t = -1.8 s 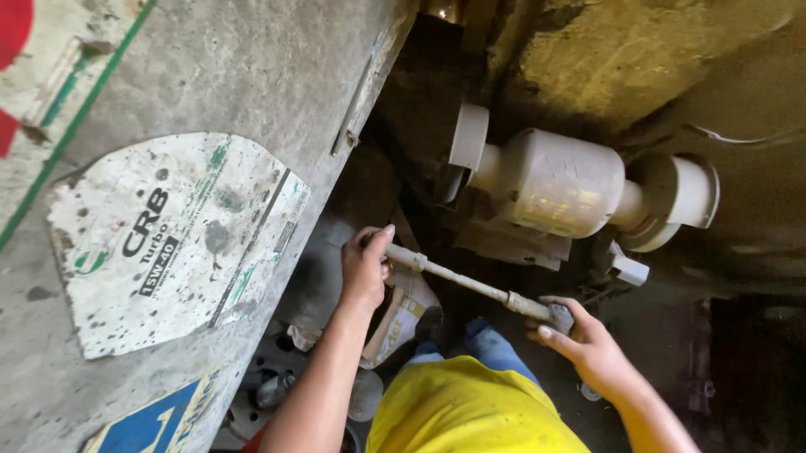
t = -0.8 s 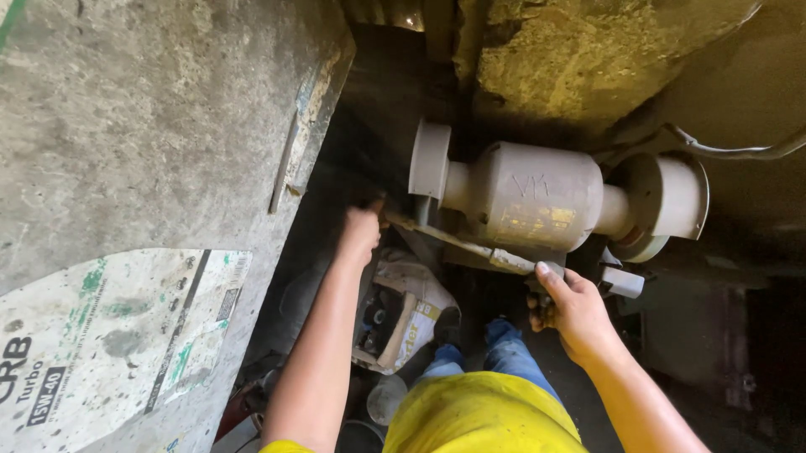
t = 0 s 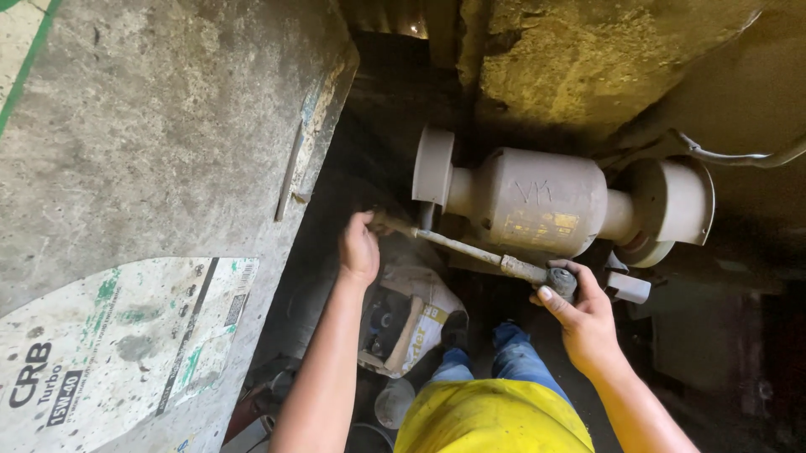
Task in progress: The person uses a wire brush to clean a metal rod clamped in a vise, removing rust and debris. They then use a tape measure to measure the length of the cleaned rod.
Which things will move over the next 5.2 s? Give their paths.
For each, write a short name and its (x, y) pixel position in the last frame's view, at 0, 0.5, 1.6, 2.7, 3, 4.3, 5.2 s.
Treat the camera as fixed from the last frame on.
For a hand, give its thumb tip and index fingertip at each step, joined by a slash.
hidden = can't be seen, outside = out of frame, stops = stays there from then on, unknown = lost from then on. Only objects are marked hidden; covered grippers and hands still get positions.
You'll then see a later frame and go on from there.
metal tie rod with ball-joint ends: (458, 247) (456, 245) (465, 248) (472, 254) (460, 247) (393, 253) (400, 217)
left hand: (372, 211)/(376, 204) (385, 220)/(381, 209) (396, 200)/(386, 207) (409, 206)/(397, 217) (391, 199)/(381, 210) (331, 203)/(341, 208) (359, 182)/(362, 177)
right hand: (542, 288)/(552, 263) (549, 264)/(540, 281) (554, 271)/(549, 277) (576, 264)/(555, 292) (559, 263)/(531, 292) (458, 291)/(459, 276) (475, 245)/(462, 267)

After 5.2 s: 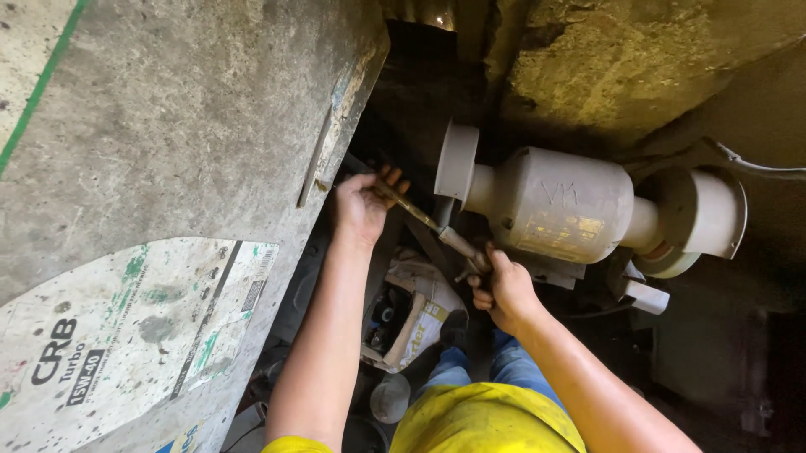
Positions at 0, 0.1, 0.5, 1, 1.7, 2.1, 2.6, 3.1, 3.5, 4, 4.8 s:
metal tie rod with ball-joint ends: (413, 211) (412, 212) (412, 212) (406, 209) (411, 206) (415, 207) (415, 208) (415, 207) (411, 208) (397, 251) (429, 327)
left hand: (374, 173)/(377, 168) (380, 178)/(377, 169) (381, 176)/(376, 172) (370, 168)/(371, 163) (386, 158)/(371, 160) (397, 157)/(388, 160) (390, 164)/(378, 163) (387, 163)/(374, 164) (374, 165)/(379, 163) (345, 202)/(370, 200) (478, 357)/(477, 331)
right hand: (488, 244)/(474, 266) (490, 245)/(475, 267) (470, 258)/(475, 269) (482, 234)/(476, 266) (459, 270)/(469, 264) (477, 263)/(472, 268) (486, 251)/(465, 269) (488, 249)/(467, 270) (480, 253)/(469, 268) (449, 326)/(453, 299) (498, 361)/(490, 323)

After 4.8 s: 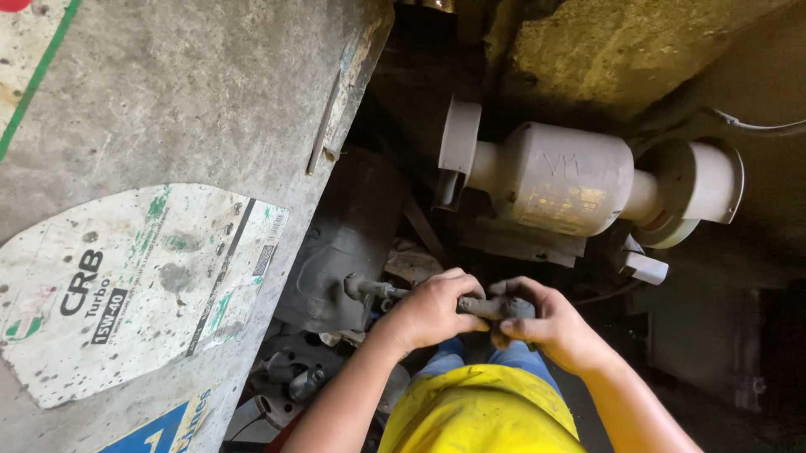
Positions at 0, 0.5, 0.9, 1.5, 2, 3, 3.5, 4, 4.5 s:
metal tie rod with ball-joint ends: (435, 299) (430, 258) (404, 217) (412, 188) (413, 185) (414, 181) (411, 185) (414, 189) (414, 192)
left hand: (483, 327)/(482, 302) (332, 237)/(313, 237) (368, 191)/(374, 183) (380, 156)/(377, 161) (385, 156)/(373, 154) (393, 140)/(378, 138) (389, 152)/(380, 150) (386, 154)/(381, 151) (384, 159)/(380, 156)
right hand: (503, 329)/(494, 294) (516, 296)/(497, 284) (477, 248)/(475, 247) (494, 225)/(479, 236) (509, 224)/(482, 231) (479, 230)/(471, 239) (470, 240)/(494, 239) (471, 249)/(480, 231) (483, 237)/(483, 250)

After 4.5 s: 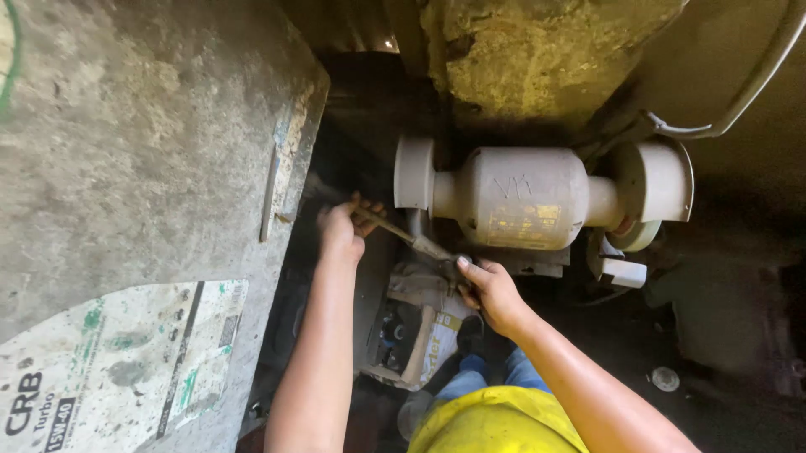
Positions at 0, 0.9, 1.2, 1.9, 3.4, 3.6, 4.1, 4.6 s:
metal tie rod with ball-joint ends: (388, 225) (387, 223) (386, 222) (380, 224) (385, 217) (385, 219) (387, 243) (388, 221)
left hand: (358, 197)/(354, 194) (357, 192)/(351, 191) (360, 190)/(355, 190) (356, 188)/(349, 187) (357, 190)/(350, 187) (358, 185)/(339, 185) (358, 215)/(342, 218) (359, 185)/(345, 186)
right hand: (459, 261)/(462, 273) (452, 274)/(457, 267) (452, 260)/(458, 273) (445, 261)/(461, 266) (460, 251)/(451, 271) (465, 248)/(451, 276) (469, 269)/(451, 287) (446, 290)/(457, 261)

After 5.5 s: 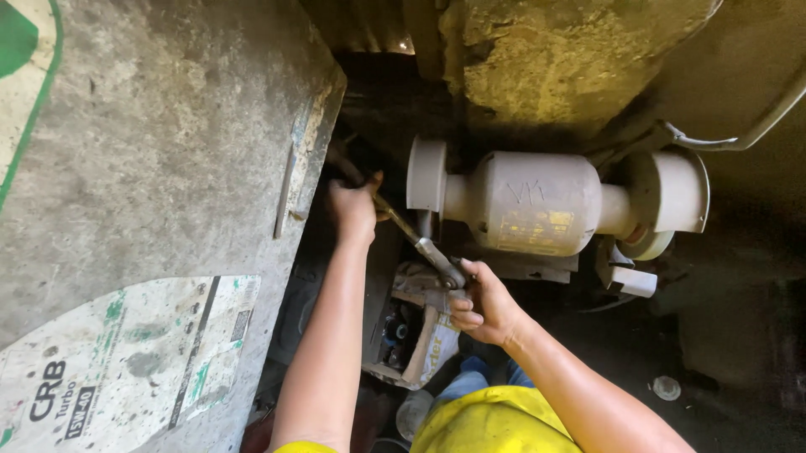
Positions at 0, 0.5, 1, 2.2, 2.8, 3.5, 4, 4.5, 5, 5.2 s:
metal tie rod with ball-joint ends: (397, 219) (392, 244) (393, 257) outside outside outside outside outside outside outside
left hand: (378, 171)/(363, 180) (371, 205)/(357, 206) (372, 222)/(368, 223) outside outside outside outside outside outside outside
right hand: (462, 261)/(451, 286) (444, 307)/(444, 298) (436, 333)/(443, 291) outside outside outside outside outside outside outside

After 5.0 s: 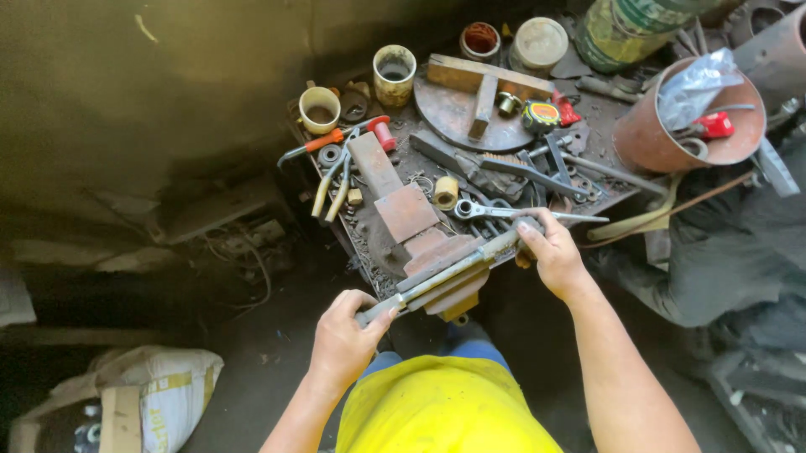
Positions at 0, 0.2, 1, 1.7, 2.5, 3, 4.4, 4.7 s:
metal tie rod with ball-joint ends: (441, 278) (447, 273) (449, 271) (447, 273) (458, 262) (435, 280) (470, 256) (495, 248)
wire brush: (531, 175) (531, 175) (531, 175) (531, 175) (531, 175) (531, 175) (557, 165) (543, 194)
left hand: (391, 310)/(376, 312) (404, 309)/(381, 311) (412, 298)/(382, 308) (407, 313)/(379, 304) (417, 302)/(391, 300) (394, 276)/(379, 306) (455, 268)/(432, 270) (461, 263)/(443, 276)
right hand: (520, 226)/(514, 220) (523, 228)/(515, 219) (507, 222)/(505, 226) (513, 217)/(508, 221) (528, 199)/(516, 200) (677, 166)/(673, 176) (577, 186)/(573, 180) (547, 217)/(550, 223)

